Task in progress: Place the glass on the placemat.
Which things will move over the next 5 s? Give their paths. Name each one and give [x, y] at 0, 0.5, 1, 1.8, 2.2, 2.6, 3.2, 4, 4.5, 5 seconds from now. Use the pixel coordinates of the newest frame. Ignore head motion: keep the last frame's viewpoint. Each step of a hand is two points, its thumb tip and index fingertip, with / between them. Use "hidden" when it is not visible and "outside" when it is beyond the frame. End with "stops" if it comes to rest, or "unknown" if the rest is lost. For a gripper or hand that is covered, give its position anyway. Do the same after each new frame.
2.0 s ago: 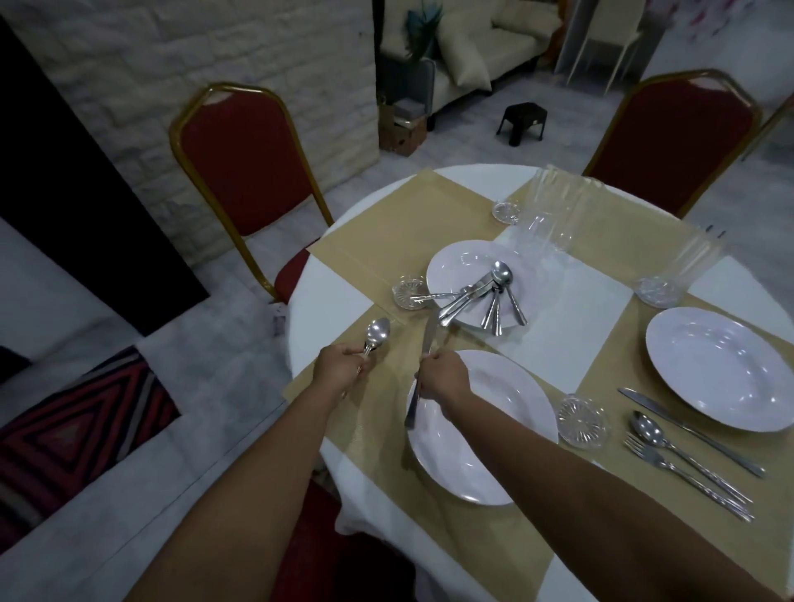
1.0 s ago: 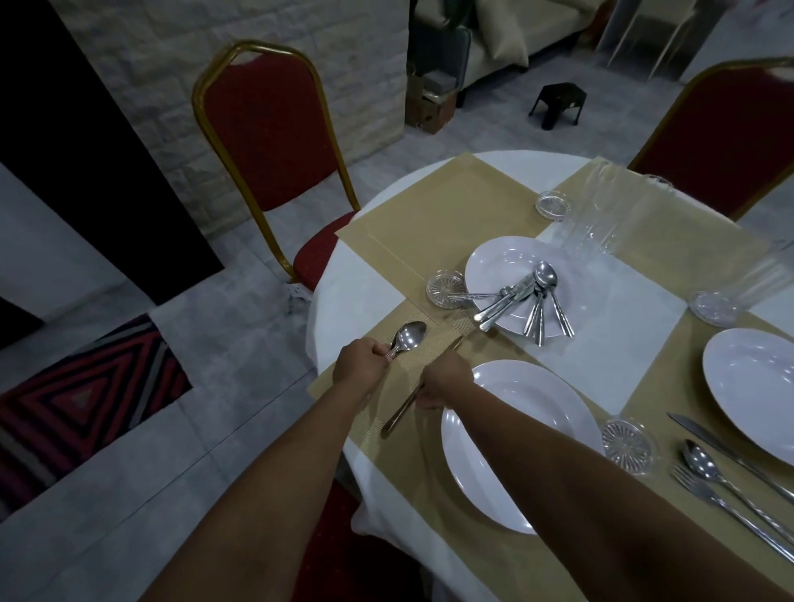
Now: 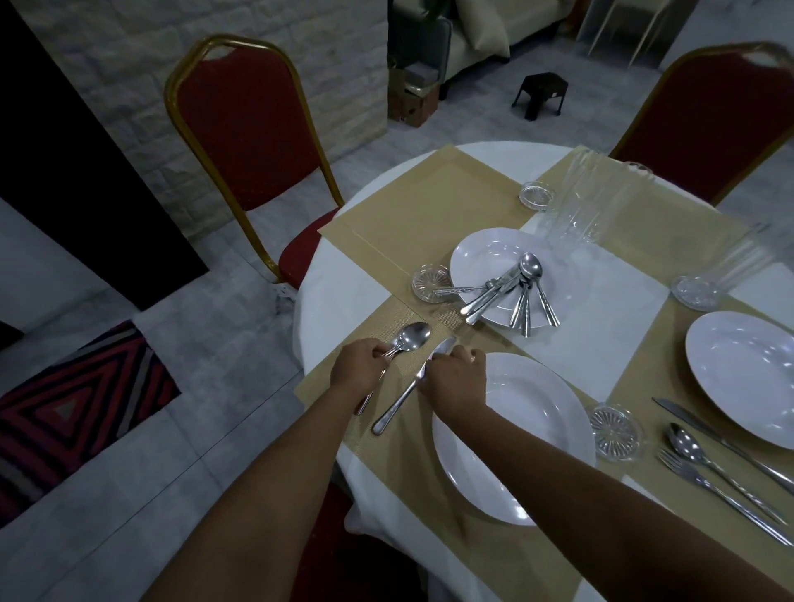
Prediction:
metal fork: [375, 386] [387, 369] [387, 369] [387, 369] [394, 370] [394, 371] [395, 372] [403, 367] stops
left hand: [386, 359]/[388, 350] [383, 346]/[384, 340] [368, 349]/[374, 342] [368, 354]/[374, 343] [375, 350]/[382, 338] [375, 355]/[381, 342] [370, 361]/[378, 346] [412, 349]/[414, 340] [594, 340]/[585, 318] [618, 338]/[598, 308]
right hand: [427, 373]/[432, 371] [427, 371]/[435, 370] [422, 370]/[433, 369] [404, 385]/[397, 375] [404, 372]/[405, 373] [401, 372]/[404, 373] [400, 376]/[405, 375] [478, 350]/[466, 338] [687, 314]/[721, 305] [702, 275]/[737, 287]

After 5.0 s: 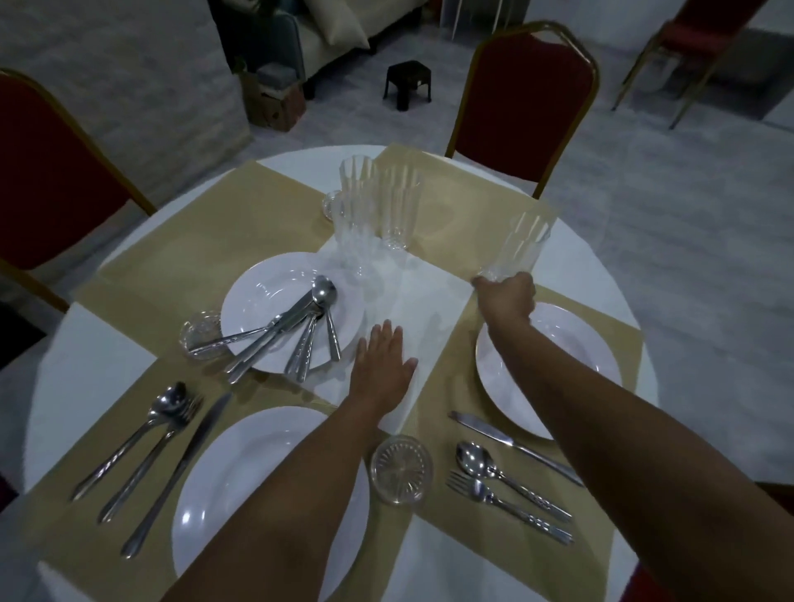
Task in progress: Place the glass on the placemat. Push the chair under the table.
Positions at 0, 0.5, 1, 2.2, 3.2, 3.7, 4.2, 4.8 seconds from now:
tall clear glass: [399, 209] [399, 209] [403, 209] [413, 400] [412, 445] [413, 441] stops
left hand: [411, 355]/[394, 324] [414, 346]/[393, 314] [412, 346]/[390, 315] [270, 488]/[264, 442] outside/[178, 582] outside/[178, 570] outside/[146, 586] outside
right hand: [473, 275]/[513, 279] [407, 220]/[446, 201] [388, 209]/[417, 195] [385, 418]/[430, 386] [371, 482]/[428, 440] [379, 498]/[433, 449] outside/[361, 552] outside

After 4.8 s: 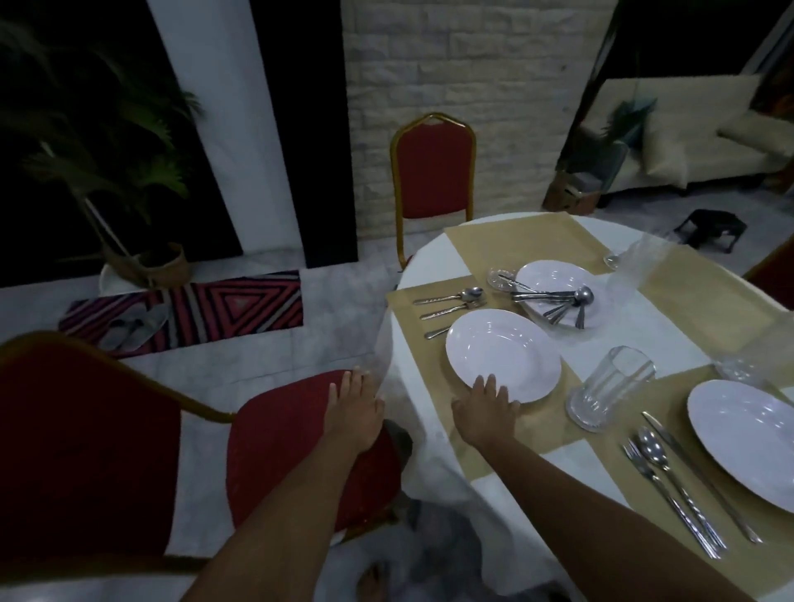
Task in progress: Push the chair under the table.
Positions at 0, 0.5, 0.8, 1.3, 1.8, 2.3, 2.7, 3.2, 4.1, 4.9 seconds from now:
left hand: [378, 392]/[365, 369] [315, 422]/[297, 399] [211, 439]/[192, 414] outside outside outside outside [55, 242]/[67, 232] [220, 181]/[235, 177] [337, 182]/[354, 180]
right hand: [458, 396]/[482, 376] [449, 414]/[472, 386] [355, 419]/[376, 386] [47, 436]/[90, 385] outside outside outside/[27, 289] [87, 255]/[119, 252] [235, 199]/[256, 204] [343, 205]/[355, 217]

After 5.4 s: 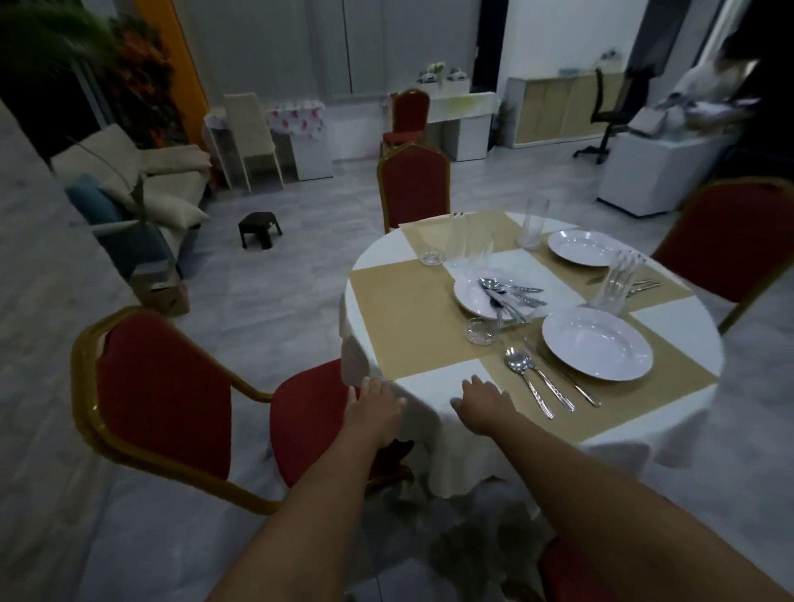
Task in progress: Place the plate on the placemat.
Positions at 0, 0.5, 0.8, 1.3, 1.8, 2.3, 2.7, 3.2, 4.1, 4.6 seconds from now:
left hand: [395, 399]/[388, 380] [411, 328]/[406, 316] [422, 321]/[419, 311] [453, 301]/[452, 293] [463, 290]/[461, 282] [465, 281]/[462, 269] [466, 283]/[459, 276] [464, 282]/[458, 281] [465, 279]/[463, 283] [457, 279]/[457, 281]
right hand: [455, 398]/[466, 390] [453, 342]/[468, 336] [465, 335]/[475, 333] [498, 315]/[501, 320] [523, 304]/[530, 306] [541, 304]/[541, 310] [508, 290]/[529, 287] [535, 289]/[539, 293] [545, 295]/[537, 299] [547, 295]/[546, 301]

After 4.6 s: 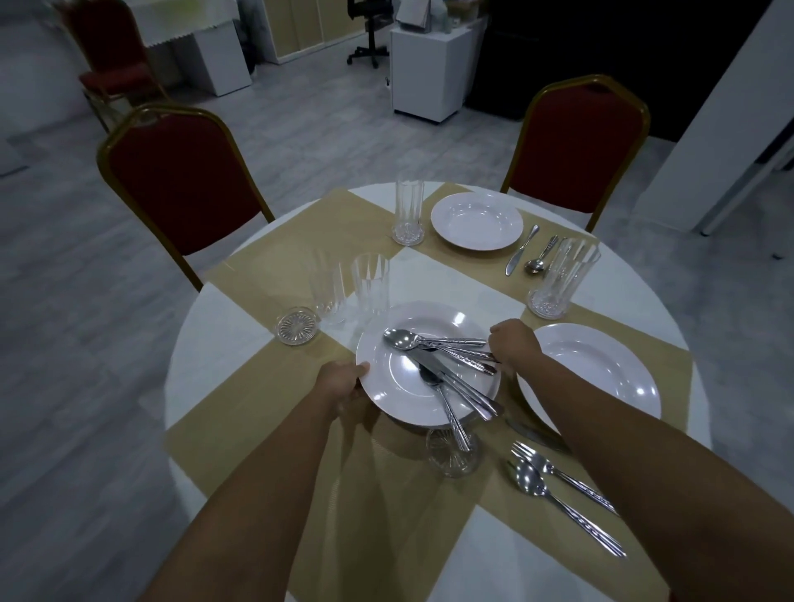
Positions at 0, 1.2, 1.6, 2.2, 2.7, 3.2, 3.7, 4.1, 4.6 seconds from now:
white plate with cutlery pile: [428, 364] [299, 385] [277, 394] [263, 399] stops
empty white plate: [432, 416] [432, 416] [432, 416] [432, 416] [420, 373] [422, 368] [394, 488] [355, 559] [348, 572]
left hand: [366, 369]/[368, 373] [237, 395]/[234, 401] [215, 398]/[215, 403] [192, 409]/[182, 399] [341, 370]/[344, 356] [362, 374]/[360, 358] [310, 460]/[313, 470] [277, 518]/[279, 538] [274, 536]/[269, 551]
right hand: [504, 344]/[500, 346] [373, 357]/[367, 346] [353, 363]/[345, 361] [345, 365]/[339, 354] [486, 368]/[492, 355] [494, 363]/[492, 348] [468, 450]/[468, 424] [444, 508]/[436, 479] [440, 525]/[434, 487]

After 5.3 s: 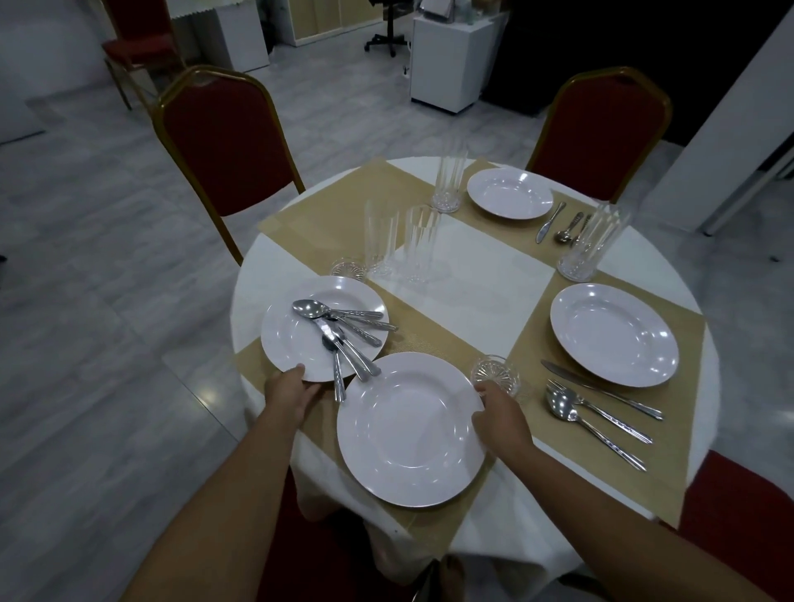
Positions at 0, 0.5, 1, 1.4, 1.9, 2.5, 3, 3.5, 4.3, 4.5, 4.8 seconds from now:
white plate with cutlery pile: [325, 328] [343, 301] [382, 311] [443, 301] [496, 296] [495, 288] stops
empty white plate: [412, 429] [405, 421] [399, 410] [401, 407] [401, 407] [401, 407] [401, 407] [401, 407] [399, 404] [399, 394] [400, 386]
left hand: [306, 367]/[300, 364] [310, 341]/[304, 337] [346, 344]/[345, 339] [404, 328]/[405, 324] [459, 316]/[456, 313] [464, 310]/[457, 306] [465, 309]/[460, 309] [389, 324]/[382, 311] [325, 401]/[320, 373] [325, 396]/[323, 368] [328, 389]/[326, 361]
right hand: [483, 415]/[472, 389] [477, 407]/[465, 384] [468, 388]/[463, 369] [532, 381]/[531, 361] [541, 411]/[546, 401] [525, 441]/[531, 414] [524, 441]/[530, 412] [526, 439]/[532, 418] [465, 413]/[464, 379] [461, 404]/[463, 363] [461, 393]/[463, 355]

